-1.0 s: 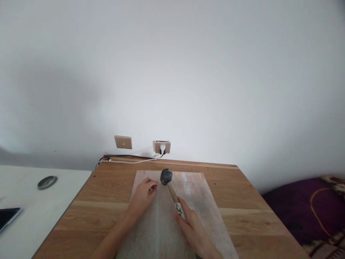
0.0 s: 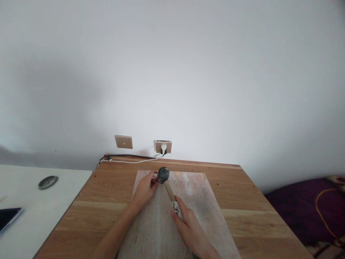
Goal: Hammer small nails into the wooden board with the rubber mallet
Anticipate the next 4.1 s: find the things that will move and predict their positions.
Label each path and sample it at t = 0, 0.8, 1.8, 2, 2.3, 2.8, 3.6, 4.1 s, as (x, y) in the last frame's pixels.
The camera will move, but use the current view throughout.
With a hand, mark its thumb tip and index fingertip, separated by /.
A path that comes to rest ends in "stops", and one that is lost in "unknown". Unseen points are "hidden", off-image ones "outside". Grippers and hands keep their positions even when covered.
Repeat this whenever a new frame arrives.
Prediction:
rubber mallet with wooden handle: (172, 197) (193, 197) (194, 214) (194, 218) (184, 211) (176, 203) (167, 201) (163, 201)
left hand: (156, 183)/(160, 174) (174, 214)/(178, 212) (177, 218)/(178, 219) (156, 184)/(159, 187) (150, 180)/(155, 181) (152, 181)/(157, 182) (151, 183)/(153, 183) (148, 183)/(155, 174)
right hand: (174, 211)/(173, 197) (191, 209)/(192, 197) unknown

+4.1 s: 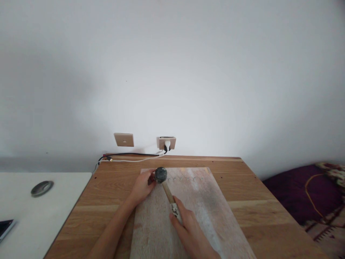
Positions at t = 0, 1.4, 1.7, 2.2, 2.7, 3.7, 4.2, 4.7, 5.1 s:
rubber mallet with wooden handle: (171, 199) (208, 217) (207, 218) (205, 218) (195, 213) stops
pale wooden board: (181, 212) (181, 212) (181, 212) (181, 212) (181, 212) (202, 211) (249, 210) (220, 205) (177, 208)
left hand: (154, 182)/(159, 172) (157, 182)/(161, 177) (156, 182)/(160, 177) (157, 182)/(160, 177) (153, 184)/(158, 174) (166, 231)/(165, 215) (222, 240)/(221, 216) (193, 227)/(193, 213) (133, 238)/(139, 231)
right hand: (173, 213)/(171, 196) (204, 220)/(199, 219) (201, 223)/(206, 211) (196, 230)/(192, 219) (205, 227)/(200, 220) (263, 243)/(248, 224) unknown

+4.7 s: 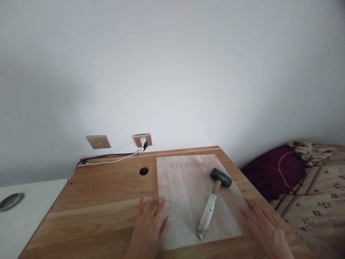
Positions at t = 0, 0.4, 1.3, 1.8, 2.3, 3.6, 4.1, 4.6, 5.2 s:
pale wooden board: (197, 192) (157, 201) stops
bunch of small nails: hidden hidden hidden hidden hidden hidden (133, 179) (146, 184) (151, 191)
left hand: (166, 216)/(167, 203) (108, 236)/(117, 228) (130, 166)/(129, 169) (136, 173)/(136, 174) (132, 162)/(133, 168) (140, 160)/(138, 166) (132, 170)/(134, 170) (151, 178)/(148, 184) (154, 191)/(161, 186)
right hand: (251, 218)/(237, 210) (210, 215)/(204, 208) (172, 159)/(173, 156) unknown

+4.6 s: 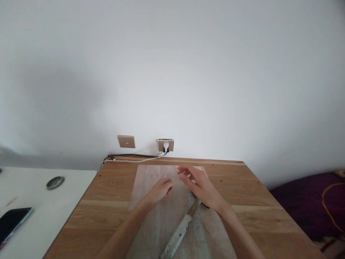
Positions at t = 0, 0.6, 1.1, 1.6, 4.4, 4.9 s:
rubber mallet with wooden handle: (190, 214) (190, 214) (190, 214) (190, 214) hidden (218, 233)
pale wooden board: (174, 210) (174, 210) (172, 209) (132, 209) (175, 210) (175, 210)
bunch of small nails: (168, 189) (171, 197) (173, 198) (173, 198) hidden hidden
left hand: (173, 183)/(170, 189) (174, 197)/(181, 194) (144, 234)/(147, 220) (94, 228)/(103, 216) (193, 181)/(198, 181) (195, 181)/(197, 183)
right hand: (180, 175)/(176, 171) (219, 219)/(213, 211) unknown

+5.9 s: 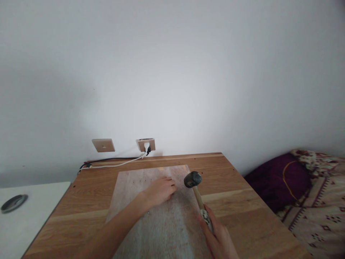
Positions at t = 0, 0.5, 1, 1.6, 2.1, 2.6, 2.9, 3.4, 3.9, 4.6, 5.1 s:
rubber mallet with wooden handle: (201, 205) (202, 207) (202, 207) (194, 203) (185, 195) (192, 200) (191, 202) (190, 204) (190, 204) (182, 197) (183, 197)
left hand: (171, 192)/(172, 194) (175, 189)/(177, 195) (170, 176)/(174, 177) (170, 177)/(175, 171) (157, 186)/(163, 184) (161, 187)/(163, 189) (159, 192)/(163, 192) (161, 195)/(163, 196) (163, 177)/(165, 176) (163, 180)/(166, 174) (164, 197)/(166, 194)
right hand: (201, 214)/(197, 207) (202, 217)/(200, 207) (202, 216)/(199, 207) (195, 211)/(192, 202) (185, 205)/(182, 194) (191, 211)/(190, 200) (191, 213)/(190, 203) (190, 215)/(190, 203) (190, 214)/(189, 203) (182, 207)/(180, 196) (182, 206)/(181, 195)

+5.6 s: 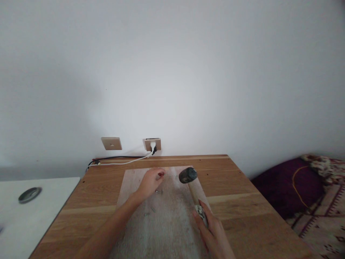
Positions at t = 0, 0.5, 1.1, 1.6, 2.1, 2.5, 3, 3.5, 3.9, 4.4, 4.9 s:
rubber mallet with wooden handle: (187, 198) (186, 199) (183, 195) (188, 198) (182, 200) (170, 194) (181, 198) (180, 200) (174, 197) (165, 194) (177, 197)
left hand: (162, 178)/(167, 177) (163, 179)/(166, 177) (162, 195)/(161, 191) (154, 176)/(156, 171) (156, 180)/(158, 180) (152, 182)/(156, 172) (151, 185)/(154, 186) (148, 181)/(151, 185) (151, 180)/(153, 180) (146, 183)/(149, 175) (154, 211)/(158, 212)

